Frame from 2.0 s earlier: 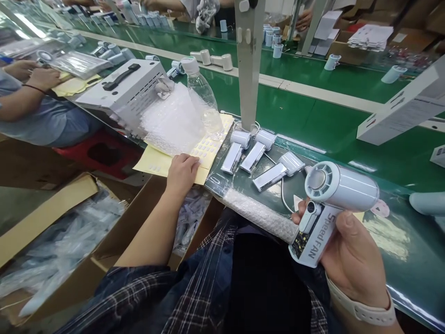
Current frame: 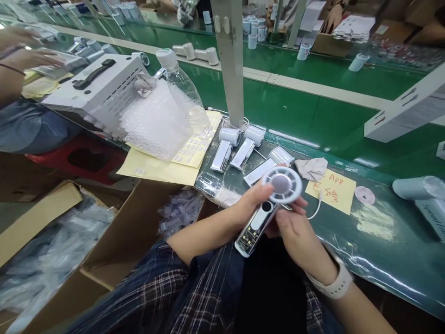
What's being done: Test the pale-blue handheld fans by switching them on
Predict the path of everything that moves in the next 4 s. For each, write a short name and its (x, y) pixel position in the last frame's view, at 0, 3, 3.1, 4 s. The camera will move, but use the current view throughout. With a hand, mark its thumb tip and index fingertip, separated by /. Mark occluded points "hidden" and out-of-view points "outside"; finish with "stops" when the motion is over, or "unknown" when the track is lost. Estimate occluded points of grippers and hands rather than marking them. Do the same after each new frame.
pale-blue handheld fan: (270, 206) (282, 200) (283, 200) (284, 194)
white wiping cloth: (311, 169) (285, 222) (286, 222) (288, 240)
left hand: (272, 179)/(293, 171) (288, 170)/(295, 166) (289, 171)/(297, 168) (291, 164)/(290, 151)
right hand: (280, 206)/(276, 231) (283, 219)/(272, 227) (283, 221)/(273, 227) (290, 220)/(291, 223)

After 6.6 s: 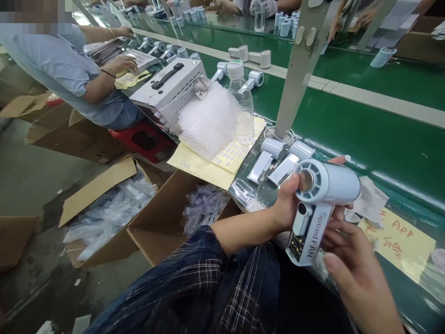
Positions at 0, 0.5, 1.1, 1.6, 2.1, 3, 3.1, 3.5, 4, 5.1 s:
pale-blue handheld fan: (316, 206) (439, 279) outside (441, 282) (376, 247) outside outside outside outside outside
pale-blue handheld fan: (265, 159) (265, 159) (265, 159) (265, 159) (265, 159) (265, 159) (265, 159) (268, 151) (267, 152) (290, 173)
left hand: (298, 173)/(348, 161) (366, 224)/(351, 209) (385, 276)/(363, 256) (366, 274)/(350, 258) (305, 205)/(299, 206) (228, 171)/(225, 174) (227, 170)/(225, 174) (266, 158)/(256, 152) (268, 163)/(262, 149) outside
right hand: (325, 241)/(329, 225) (366, 295)/(370, 260) (368, 300)/(370, 272) (359, 279)/(356, 243) (363, 288)/(356, 242) outside/(419, 260) outside/(444, 285) outside outside outside/(440, 333)

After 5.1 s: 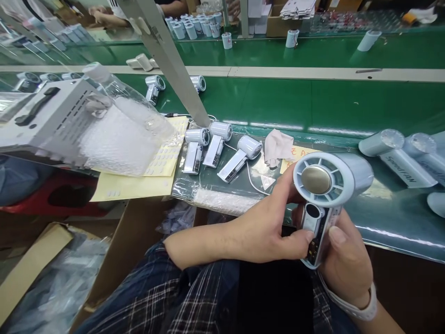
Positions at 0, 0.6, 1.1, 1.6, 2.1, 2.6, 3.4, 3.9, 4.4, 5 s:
pale-blue handheld fan: (323, 202) (320, 207) (318, 208) (316, 208) (304, 198) (343, 201) (329, 202) (345, 196) (424, 207) (424, 207)
pale-blue handheld fan: (197, 85) (197, 85) (197, 85) (197, 85) (197, 85) (197, 85) (197, 85) (197, 85) (220, 81) (224, 112)
white charging cable: (256, 188) (256, 188) (256, 188) (256, 188) (256, 188) (256, 188) (256, 188) (256, 188) (256, 188) (270, 197)
left hand: (314, 244)/(308, 156) (309, 247)/(305, 162) (313, 244)/(305, 163) (315, 252)/(307, 163) (318, 230)/(295, 160) (319, 274)/(319, 175) (317, 274)/(327, 222) (279, 217)/(273, 216) (232, 90)/(225, 86) (242, 136)/(241, 131)
right hand: (331, 222)/(310, 206) (321, 229)/(304, 211) (316, 230)/(302, 208) (316, 226)/(303, 206) (307, 212)/(293, 198) (343, 192)/(314, 202) (334, 204)/(306, 213) (348, 213)/(345, 202) unknown

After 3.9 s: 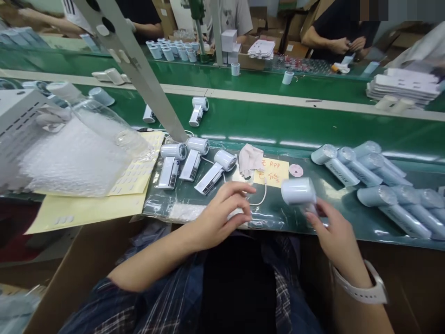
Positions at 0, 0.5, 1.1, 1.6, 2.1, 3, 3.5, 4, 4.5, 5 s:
pale-blue handheld fan: (303, 198) (355, 202) stops
pale-blue handheld fan: (216, 172) (216, 172) (216, 172) (230, 170) (223, 151) (208, 158) (217, 162) (270, 176) (273, 182) (268, 180)
pale-blue handheld fan: (198, 110) (197, 103) (200, 135) (234, 182) (172, 162) (118, 169) (138, 180) (180, 183) (199, 165) (194, 166)
white charging cable: (258, 203) (258, 203) (241, 198) (228, 212) (202, 208) (187, 213) (200, 214) (194, 161) stops
left hand: (249, 219)/(245, 220) (208, 110)/(202, 107) (217, 151)/(217, 147) (235, 199)/(232, 185) (157, 156)/(215, 167) (133, 175)/(200, 182) (144, 194)/(208, 190) (204, 191)/(222, 174) (234, 199)/(233, 185) (228, 202)/(233, 185)

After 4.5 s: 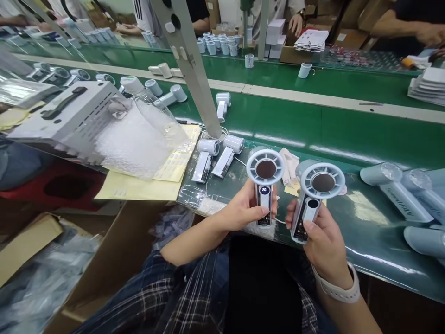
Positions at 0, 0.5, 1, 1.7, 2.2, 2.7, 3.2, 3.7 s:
pale-blue handheld fan: (315, 198) (308, 194) (305, 200) (309, 197) (302, 200) (309, 200) (319, 206) (318, 210)
pale-blue handheld fan: (265, 182) (266, 182) (261, 187) (261, 182) (269, 189) (268, 190) (274, 190) (279, 197)
left hand: (275, 212)/(270, 194) (268, 215)/(270, 194) (268, 203)/(268, 192) (270, 198)/(266, 186) (257, 190)/(257, 185) (272, 211)/(275, 192) (272, 198)/(282, 187) (270, 209)/(266, 191)
right hand: (303, 214)/(297, 203) (296, 210)/(291, 199) (300, 209)/(290, 204) (301, 207)/(295, 197) (314, 202)/(290, 195) (317, 197)/(296, 196) (336, 208)/(309, 199) (326, 199)/(312, 188)

